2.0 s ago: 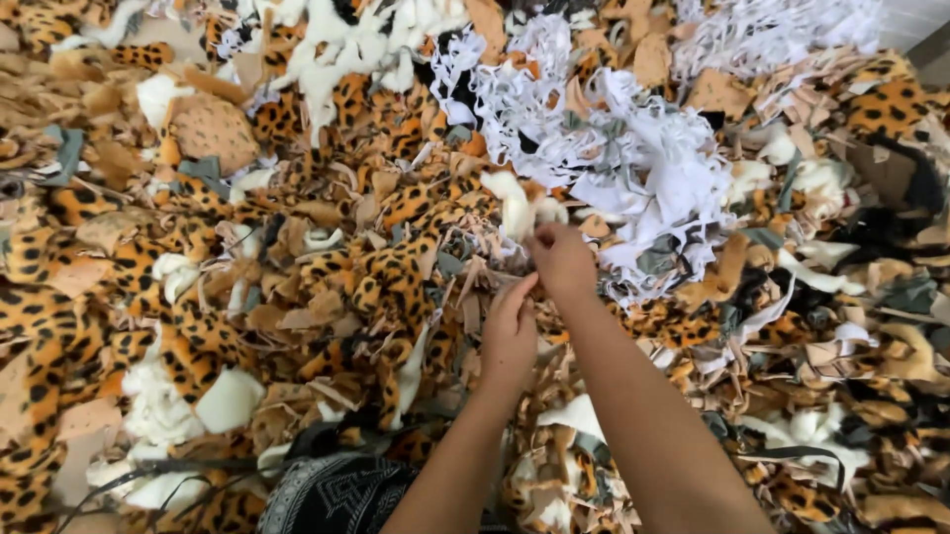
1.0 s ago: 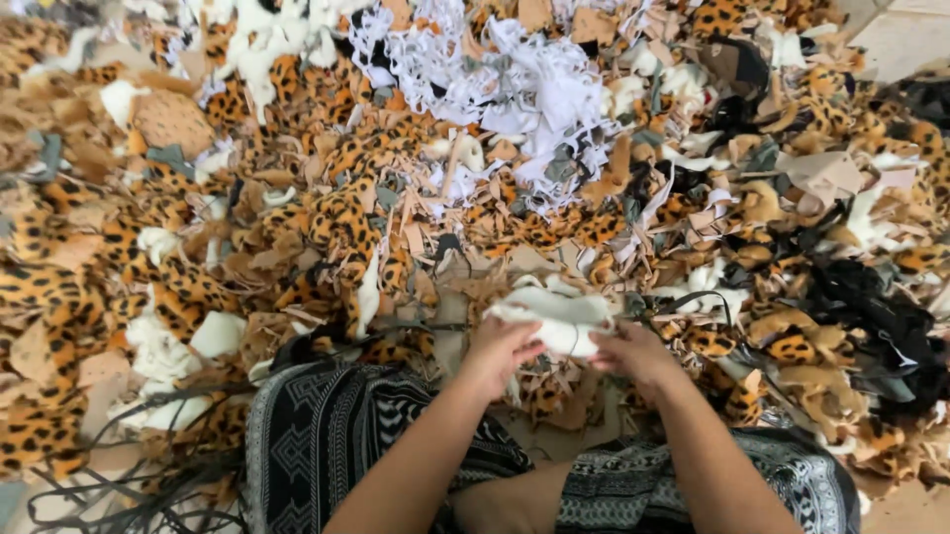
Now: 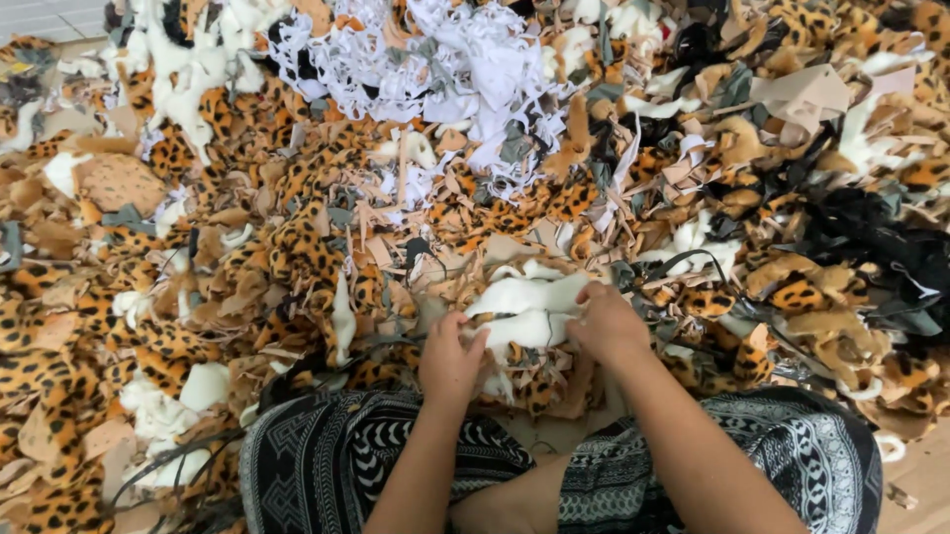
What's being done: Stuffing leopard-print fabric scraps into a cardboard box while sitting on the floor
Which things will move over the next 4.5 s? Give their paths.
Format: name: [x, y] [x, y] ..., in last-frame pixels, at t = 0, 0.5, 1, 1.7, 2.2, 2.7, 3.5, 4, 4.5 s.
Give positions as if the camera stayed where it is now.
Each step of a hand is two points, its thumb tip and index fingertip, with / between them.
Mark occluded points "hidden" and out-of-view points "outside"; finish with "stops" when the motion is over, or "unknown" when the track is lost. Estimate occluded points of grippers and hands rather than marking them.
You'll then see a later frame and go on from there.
bunch of black fabric scraps: [883, 260] [883, 260] [883, 260] [883, 260] [883, 260] outside [939, 254] stops
long twisted white fleece strip: [693, 249] [693, 249] [693, 249] [693, 249] [693, 249] hidden hidden [725, 198] [709, 138]
left hand: [488, 330]/[465, 323] [522, 310]/[522, 315] [540, 291]/[543, 291] [599, 223]/[593, 195] [732, 284]/[751, 266] [730, 204]/[722, 182] [717, 182]/[713, 167] [717, 182]/[713, 175] [698, 153]/[703, 130]
right hand: [567, 328]/[579, 308] [576, 236]/[572, 231] [626, 150]/[631, 142] [610, 207]/[601, 186] [784, 279]/[866, 226] [949, 190]/outside [721, 230]/[701, 207] [751, 253]/[763, 221] [770, 214]/[782, 200]

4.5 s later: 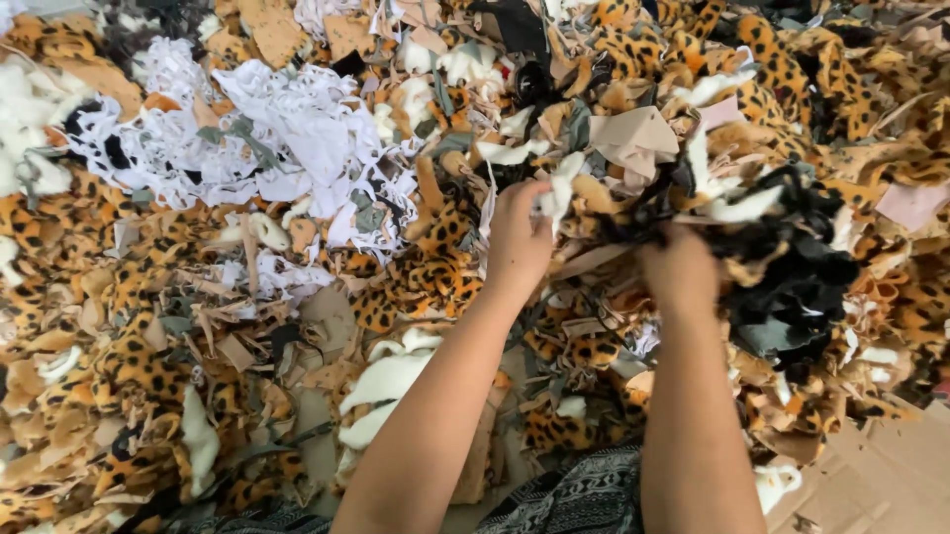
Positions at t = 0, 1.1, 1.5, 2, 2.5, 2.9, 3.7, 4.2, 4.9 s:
beige fabric strip: hidden [687, 249] [547, 334] [427, 467] [444, 434] [436, 429] [447, 428] stops
long twisted white fleece strip: [560, 190] [539, 233] stops
clump of leopard-print and tan scraps: hidden hidden hidden hidden hidden hidden [109, 404] [100, 389] [198, 344]
left hand: [543, 215]/[545, 188] [681, 297]/[670, 260] [496, 383]/[455, 390] [359, 501]/[359, 472] [303, 500]/[306, 507] [301, 507]/[313, 467] [368, 469]/[366, 441] [131, 436]/[142, 406] [201, 390]/[199, 357]
right hand: [646, 249]/[657, 230] [705, 230]/[718, 233] [584, 323]/[598, 319] outside/[386, 465] [443, 459]/[438, 447] [458, 460]/[469, 418] [413, 442]/[399, 423] [189, 398]/[185, 372] [263, 319]/[256, 305]

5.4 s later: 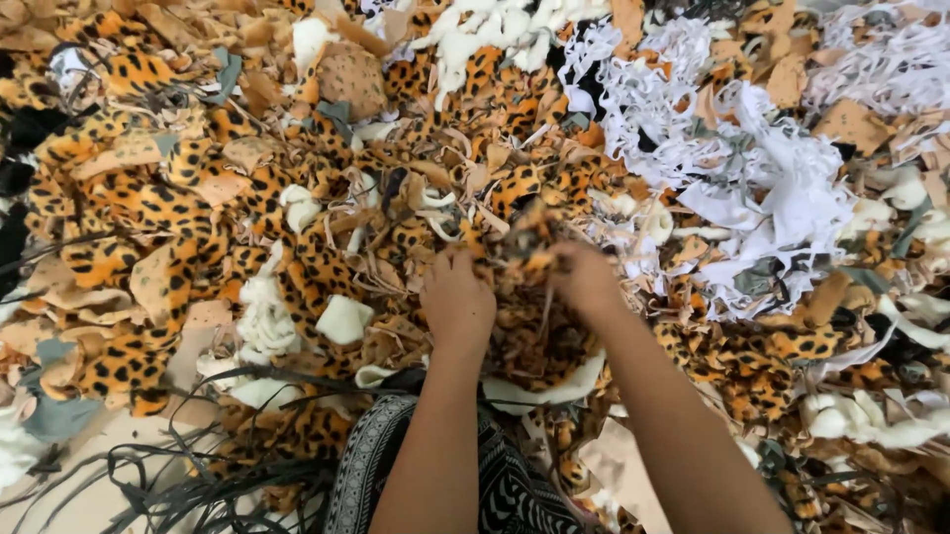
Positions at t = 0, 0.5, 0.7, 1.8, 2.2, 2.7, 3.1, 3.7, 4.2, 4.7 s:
leopard-print fabric strip: [534, 245] [660, 209] [666, 197] [637, 228] [619, 254] [707, 387] [698, 516] [678, 473] [677, 463] [657, 453]
clump of leopard-print and tan scraps: [527, 289] [546, 299] [549, 296] [561, 318] [561, 318] [561, 318] [561, 318] [561, 318] [561, 318] [564, 257]
left hand: [473, 282]/[471, 258] [500, 290]/[494, 289] [498, 273]/[500, 268] [486, 251]/[502, 240] [567, 270]/[569, 232] [636, 382]/[604, 388] [635, 476]/[633, 469] [644, 466]/[642, 457] [643, 434]/[629, 447] [542, 307]/[548, 305]
right hand: [547, 284]/[542, 263] [668, 210]/[668, 231] [677, 217]/[664, 212] [626, 240]/[655, 203] [681, 208]/[676, 190] [805, 382]/[813, 366] [757, 529]/[750, 533] [684, 476]/[679, 460] [697, 451]/[685, 447] [605, 273]/[596, 255]

